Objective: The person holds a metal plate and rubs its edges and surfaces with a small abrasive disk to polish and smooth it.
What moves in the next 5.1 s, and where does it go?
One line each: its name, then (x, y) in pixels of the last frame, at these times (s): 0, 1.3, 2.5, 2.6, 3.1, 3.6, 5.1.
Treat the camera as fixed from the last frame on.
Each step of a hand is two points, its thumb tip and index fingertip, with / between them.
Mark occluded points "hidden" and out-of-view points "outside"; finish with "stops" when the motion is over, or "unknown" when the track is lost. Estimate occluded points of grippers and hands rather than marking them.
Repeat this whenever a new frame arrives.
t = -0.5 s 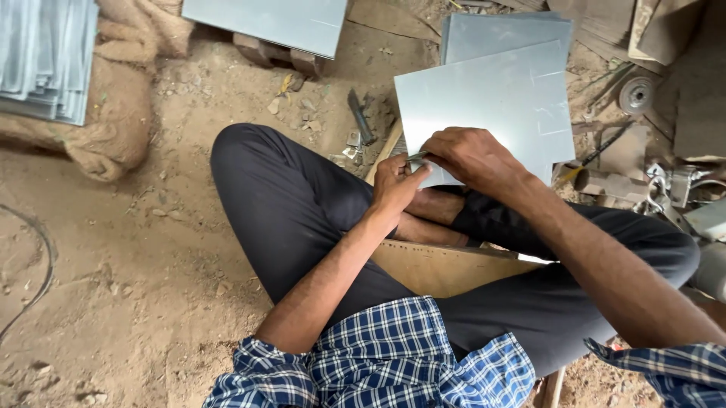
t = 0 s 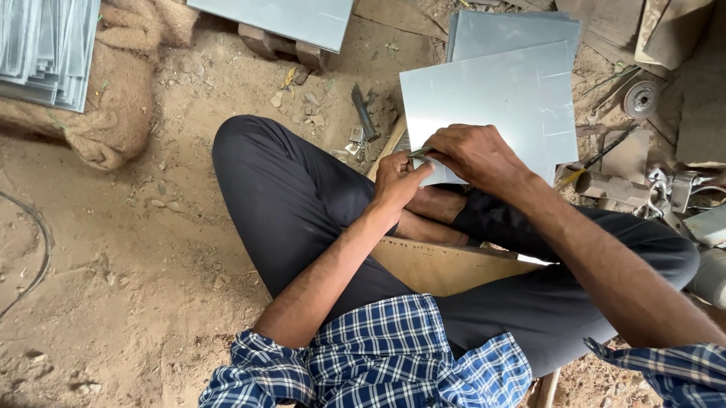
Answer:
rectangular metal plate with scribed marks: (490, 113) (486, 114) (475, 99) (465, 81) outside outside outside
green abrasive disk: (421, 153) (513, 125) (562, 131) (553, 118) outside (375, 15) (367, 117)
small metal template piece: (424, 165) hidden (340, 136) (342, 136) (351, 137) (357, 136) (380, 136)
left hand: (432, 166)/(431, 164) (432, 165)/(433, 160) (333, 132)/(350, 127) (329, 136)/(350, 124) (337, 134)/(361, 130) (345, 132)/(370, 131) (362, 125)/(386, 121)
right hand: (432, 156)/(431, 148) (523, 133)/(525, 118) (541, 121)/(535, 98) (531, 105)/(525, 83) outside (368, 20)/outside (352, 156)/(381, 93)

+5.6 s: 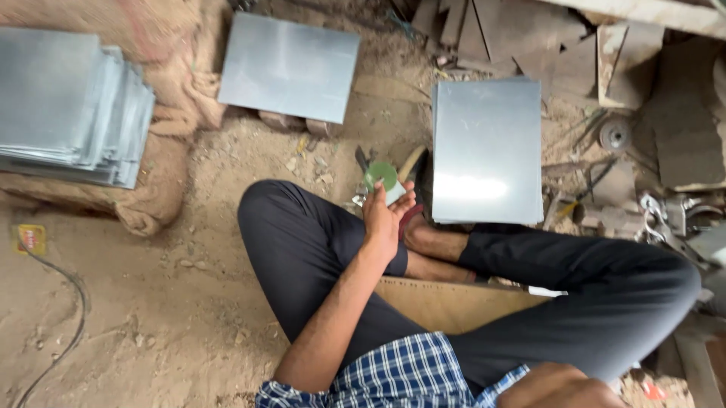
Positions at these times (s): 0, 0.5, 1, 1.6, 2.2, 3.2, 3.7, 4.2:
green abrasive disk: (381, 177) (389, 180) (403, 174) (402, 181) stops
small metal template piece: (395, 193) (403, 196) (415, 191) (414, 198) stops
left hand: (378, 182)/(395, 180) (385, 185)/(404, 183) (400, 181)/(420, 180) (399, 187)/(418, 185) stops
right hand: (390, 200)/(410, 163) (437, 212)/(451, 186) (684, 292)/(662, 271) outside outside outside outside outside

